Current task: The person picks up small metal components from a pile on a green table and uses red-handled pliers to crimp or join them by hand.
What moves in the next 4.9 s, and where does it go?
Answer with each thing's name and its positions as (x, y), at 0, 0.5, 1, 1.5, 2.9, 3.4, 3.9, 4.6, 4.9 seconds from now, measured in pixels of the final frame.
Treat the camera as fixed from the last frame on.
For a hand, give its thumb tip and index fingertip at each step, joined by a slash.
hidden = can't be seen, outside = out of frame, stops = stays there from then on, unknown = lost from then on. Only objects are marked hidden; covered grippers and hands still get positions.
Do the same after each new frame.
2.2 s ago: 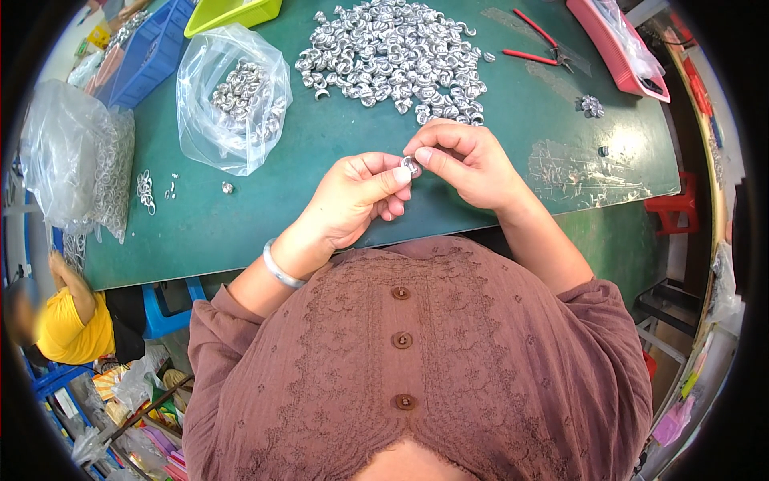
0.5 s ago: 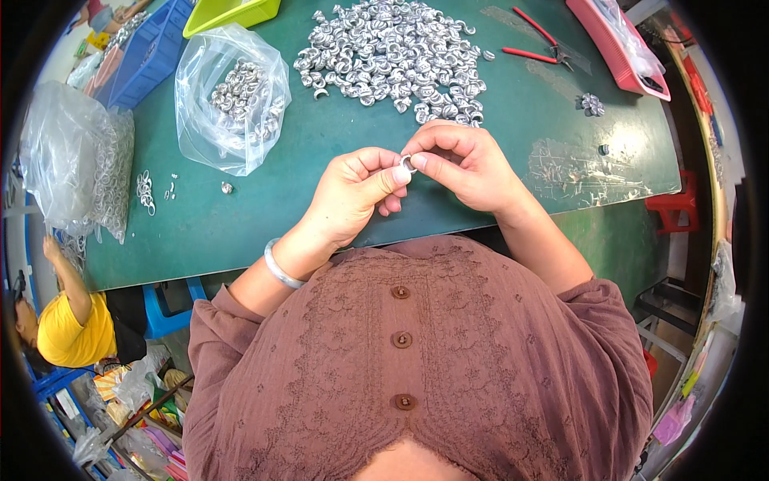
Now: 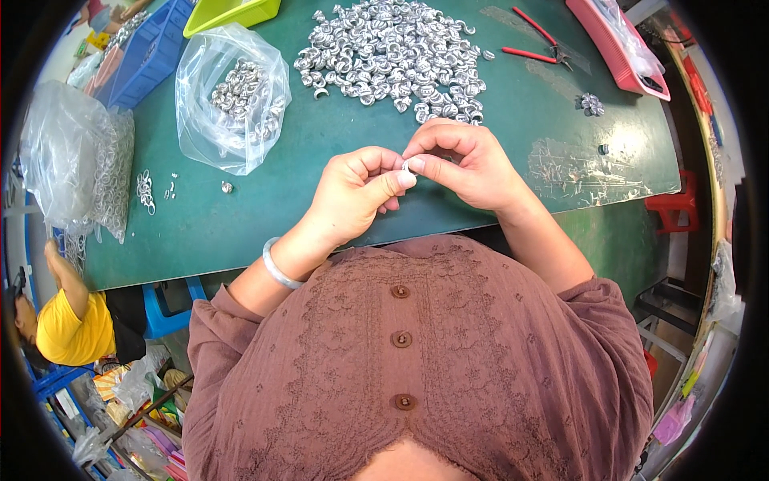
small silver ring-shaped metal component: (407, 167) (408, 168) (253, 99) hidden hidden hidden hidden hidden hidden
left hand: (410, 173)/(409, 170) (411, 176)/(410, 174) (268, 99)/(254, 89) (296, 109)/(286, 94) (405, 158)/(406, 155) (406, 165)/(405, 151) (405, 163)/(401, 159) (399, 162)/(399, 153) (399, 160)/(398, 152)
right hand: (414, 162)/(411, 160) (416, 163)/(411, 161) (454, 116)/(452, 109) (435, 140)/(435, 125) (421, 155)/(420, 137) (421, 162)/(424, 148) stops

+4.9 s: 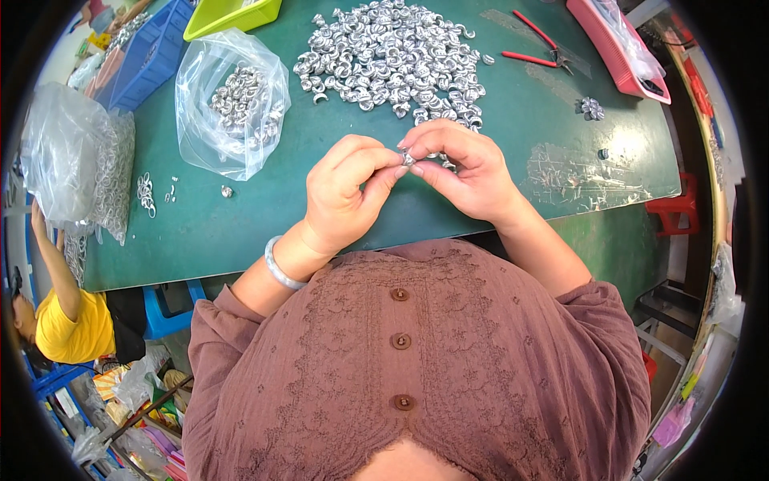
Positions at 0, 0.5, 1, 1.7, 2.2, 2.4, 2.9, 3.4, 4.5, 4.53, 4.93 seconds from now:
small silver ring-shaped metal component: (407, 159) (408, 156) (404, 151) (407, 148) (404, 153) (401, 150) (396, 148) (396, 150) (357, 166) (358, 166) (366, 176)
left hand: (397, 166)/(397, 158) (399, 165)/(397, 161) (392, 150)/(398, 153) (391, 142)/(400, 159) (392, 138)/(402, 164) (387, 138)/(399, 164) (382, 141)/(401, 156) (384, 147)/(403, 156) (360, 137)/(382, 139) (362, 138)/(382, 140) (376, 142)/(390, 146)
right hand: (417, 166)/(419, 158) (415, 168)/(416, 156) (415, 163)/(414, 152) (416, 159)/(407, 139) (413, 163)/(403, 144) (411, 167)/(400, 142) (415, 163)/(406, 139) (415, 162)/(405, 143) (433, 124)/(429, 115) (432, 125)/(428, 117) (422, 127)/(420, 113)

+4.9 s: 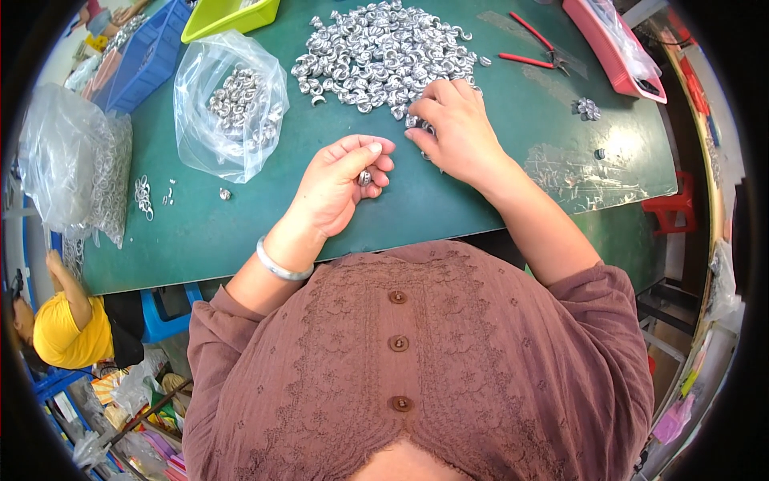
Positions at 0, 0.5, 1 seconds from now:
small silver ring-shaped metal component: (412, 121) (399, 131) (393, 146)
right hand: (419, 128)/(417, 115) (408, 141)/(411, 124) (408, 158)/(405, 138)

